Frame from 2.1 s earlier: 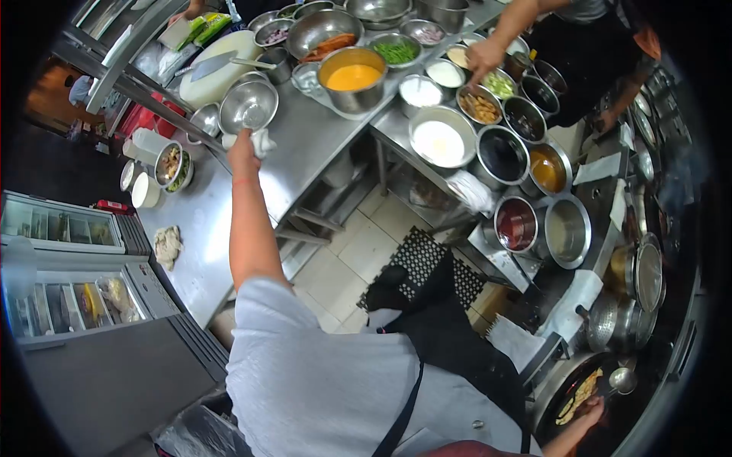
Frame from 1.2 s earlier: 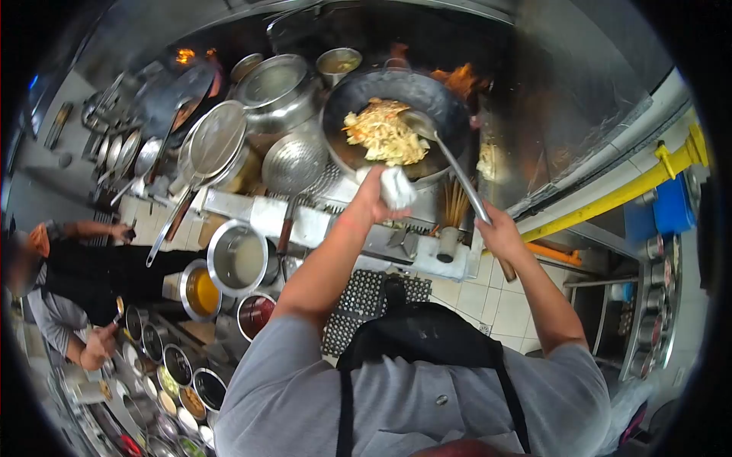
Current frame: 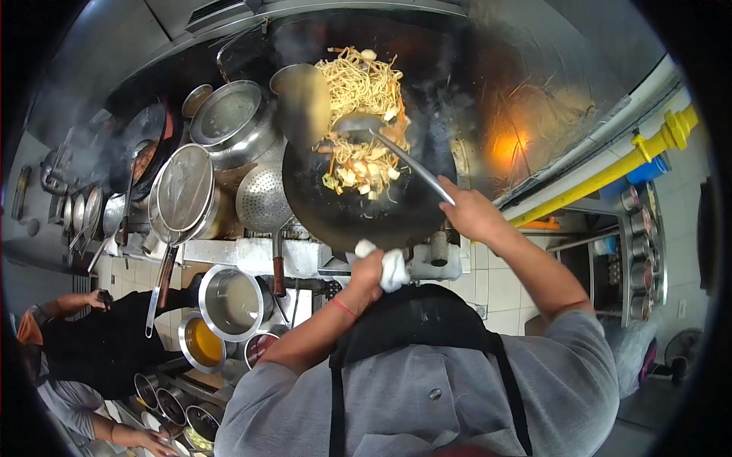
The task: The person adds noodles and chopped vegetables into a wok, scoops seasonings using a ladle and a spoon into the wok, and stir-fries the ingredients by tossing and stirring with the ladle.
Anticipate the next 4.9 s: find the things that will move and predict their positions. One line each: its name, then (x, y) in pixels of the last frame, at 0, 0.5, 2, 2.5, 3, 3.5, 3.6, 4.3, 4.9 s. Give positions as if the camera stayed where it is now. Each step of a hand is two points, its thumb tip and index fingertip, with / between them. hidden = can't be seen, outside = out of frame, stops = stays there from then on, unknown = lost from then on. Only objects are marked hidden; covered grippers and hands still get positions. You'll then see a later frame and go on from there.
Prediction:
white cloth: (391, 267) (384, 246) (326, 353) outside outside outside outside outside outside
black wok: (366, 174) (372, 150) (361, 136) stops
noodles with vegetables: (360, 120) (365, 117) (351, 148) stops
left hand: (377, 239)/(383, 236) (372, 227)/(378, 227) (329, 351)/(330, 334) outside outside outside outside outside outside
right hand: (446, 204)/(445, 178) (444, 201)/(444, 175) (350, 237)/(339, 213) outside outside outside outside outside outside

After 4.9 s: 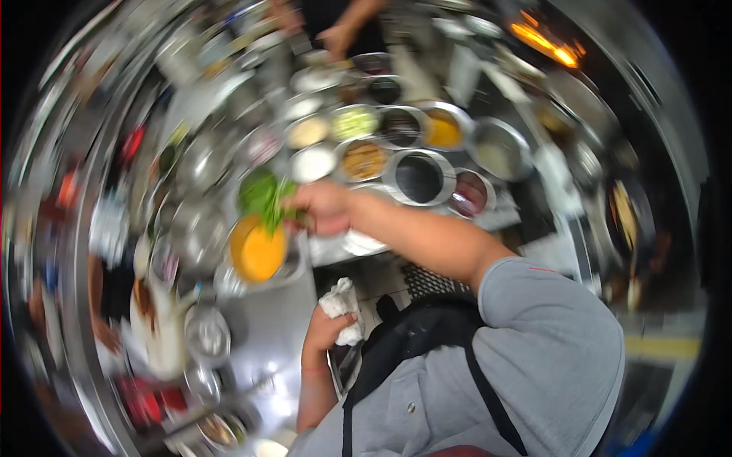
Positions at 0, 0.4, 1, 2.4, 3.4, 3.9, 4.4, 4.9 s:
white cloth: (342, 308) (562, 254) (623, 242) (625, 241) (614, 255) (611, 253) (625, 228) (623, 240)
long metal ladle: hidden hidden (642, 239) (649, 260) (661, 246) (664, 253) (653, 242) (654, 243)
handful of cut green onions: (278, 206) (655, 196) (637, 214) hidden hidden hidden hidden hidden
noodles with vegetables: (623, 215) (623, 215) (623, 215) (633, 218) (641, 212) (643, 207) (628, 210) (623, 219)
left hand: (353, 318)/(350, 298) (566, 261)/(562, 250) (627, 234)/(628, 241) (630, 236)/(632, 240) (623, 243)/(625, 247) (619, 240)/(620, 245) (633, 221)/(631, 228) (628, 234)/(630, 239)
right hand: (287, 195)/(279, 205) (652, 198)/(650, 196) (647, 224)/(650, 219) (650, 290)/(651, 284) (657, 271)/(660, 266) (661, 282)/(659, 282) (650, 257)/(648, 259) (653, 277)/(657, 265)

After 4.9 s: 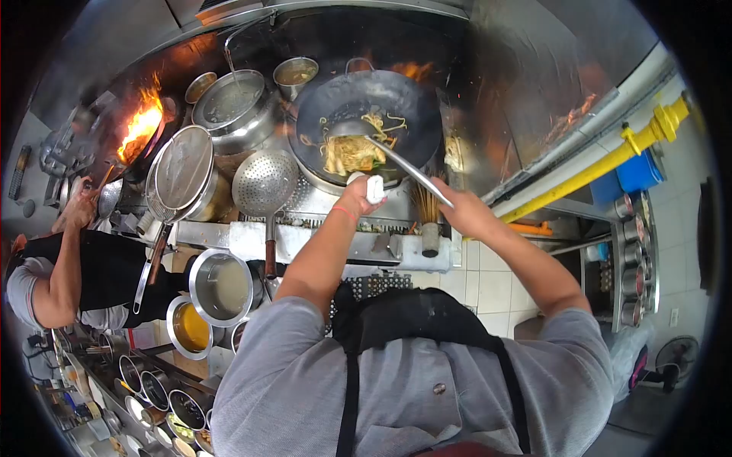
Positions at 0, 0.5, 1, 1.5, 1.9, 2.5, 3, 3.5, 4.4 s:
white cloth: (373, 189) (375, 243) (370, 237) (368, 216) (366, 208) (367, 205) (368, 227) (365, 228) (246, 390)
long metal ladle: (403, 163) (415, 180) (393, 147) (397, 164) (390, 163) (410, 173) (401, 150) (429, 148) (207, 335)
black wok: (366, 128) (368, 156) (360, 150) (366, 138) (357, 136) (365, 135) (364, 139) (363, 139) (244, 258)
noodles with vegetables: (353, 152) (356, 116) (348, 125) (355, 133) (344, 126) (355, 121) (352, 122) (350, 121) (243, 263)
left hand: (370, 174)/(379, 175) (371, 224)/(378, 223) (366, 214)/(373, 216) (367, 205)/(374, 206) (362, 194)/(370, 197) (365, 194)/(373, 196) (363, 208)/(371, 211) (359, 206)/(367, 206) (238, 391)/(243, 367)
right hand: (448, 204)/(438, 175) (451, 213)/(444, 185) (428, 193)/(425, 167) (437, 210)/(433, 183) (427, 210)/(425, 183) (445, 207)/(440, 182) (436, 192)/(433, 167) (472, 198)/(467, 165) (243, 341)/(230, 325)

